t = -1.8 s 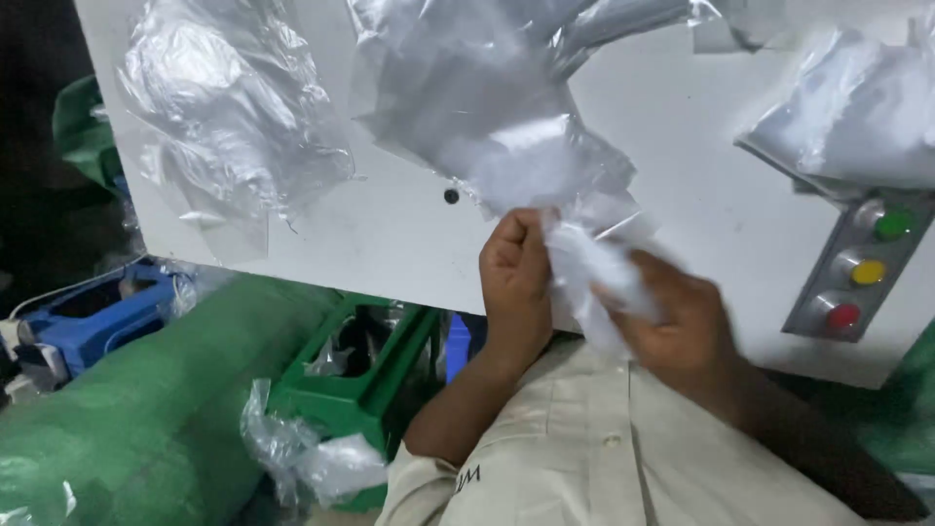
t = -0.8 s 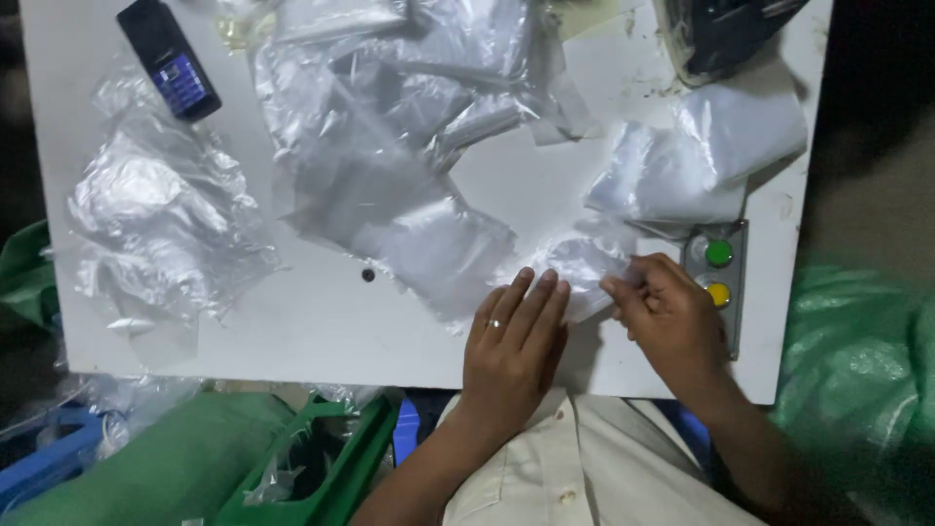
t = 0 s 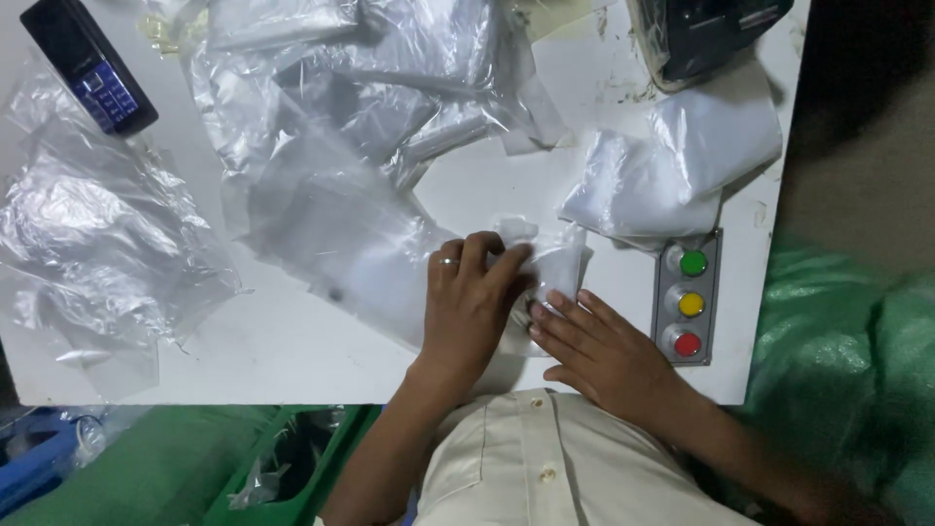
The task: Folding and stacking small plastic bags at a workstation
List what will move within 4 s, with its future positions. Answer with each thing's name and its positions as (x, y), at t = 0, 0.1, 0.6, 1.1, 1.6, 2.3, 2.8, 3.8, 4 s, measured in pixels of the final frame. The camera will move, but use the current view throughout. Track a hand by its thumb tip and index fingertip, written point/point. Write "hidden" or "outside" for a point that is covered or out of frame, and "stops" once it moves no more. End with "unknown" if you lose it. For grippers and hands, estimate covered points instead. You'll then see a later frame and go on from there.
folded bundle of plastic bags: (546, 281) (545, 290) (552, 317) (544, 339) (556, 343) (563, 278) (628, 340) (601, 205) (576, 230)
folded plastic bag packet: (631, 190) (631, 190) (631, 190) (631, 190) (631, 190) (631, 190) (631, 190) (616, 222) (588, 236)
folded plastic bag packet: (716, 134) (716, 134) (716, 134) (716, 134) (716, 134) (716, 134) (716, 134) (724, 180) (638, 229)
left hand: (526, 274)/(525, 248) (531, 280)/(521, 271) (526, 311)/(537, 312) (533, 326)/(517, 321) (543, 345)/(537, 337) (577, 307)/(580, 310) (630, 324)/(615, 312) (572, 224)/(553, 194) (571, 221)/(546, 162)
right hand: (541, 373)/(529, 329) (561, 361)/(563, 321) (559, 348)/(584, 272) (557, 327)/(553, 307) (586, 316)/(575, 285) (746, 66)/(766, 97) (632, 298)/(665, 267) (718, 163)/(763, 133) (649, 194)/(671, 177)

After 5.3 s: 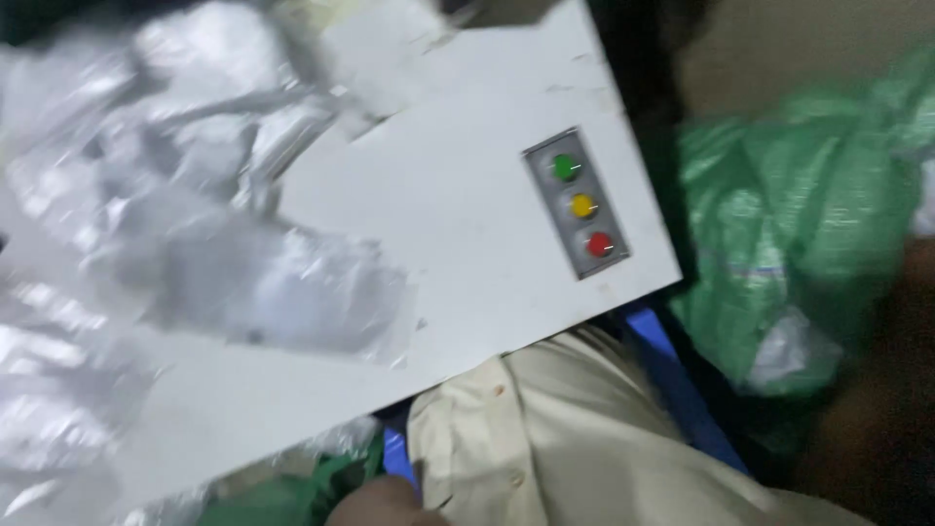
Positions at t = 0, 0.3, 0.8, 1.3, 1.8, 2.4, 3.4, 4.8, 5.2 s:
stack of clear plastic bags: (256, 281) (256, 281) (235, 313) (346, 302) (447, 365) (431, 285) (444, 271) (329, 291) (399, 281)
single clear plastic bag: hidden hidden hidden hidden hidden hidden (95, 395) (195, 402) (195, 402)

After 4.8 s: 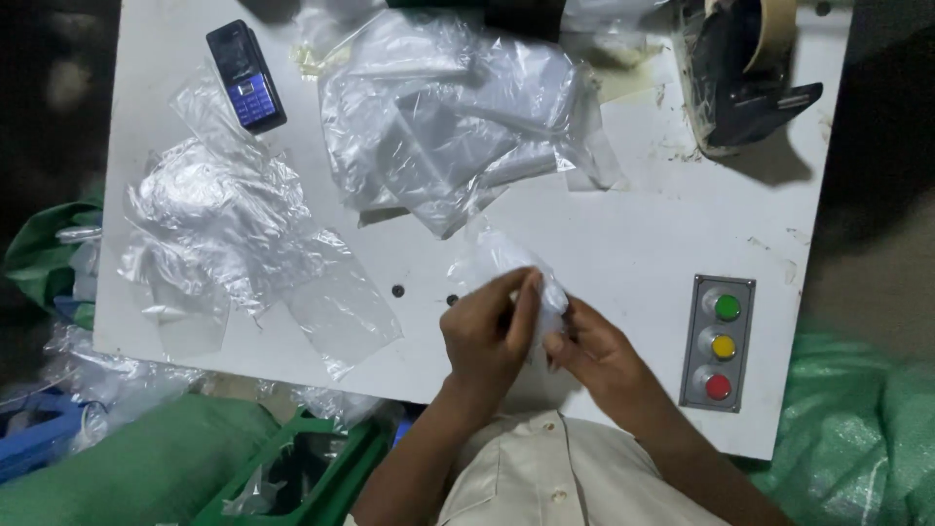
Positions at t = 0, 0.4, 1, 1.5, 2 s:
stack of clear plastic bags: (514, 285) (563, 308) (543, 313) (570, 352) (556, 353)
left hand: (544, 285)/(538, 277) (564, 310)/(556, 282) (541, 300)/(522, 267) (558, 337)/(554, 327) (546, 336)/(538, 328)
right hand: (566, 332)/(543, 313) (616, 291)/(611, 273) (560, 334)/(565, 292) (573, 379)/(596, 306) (568, 371)/(570, 322)

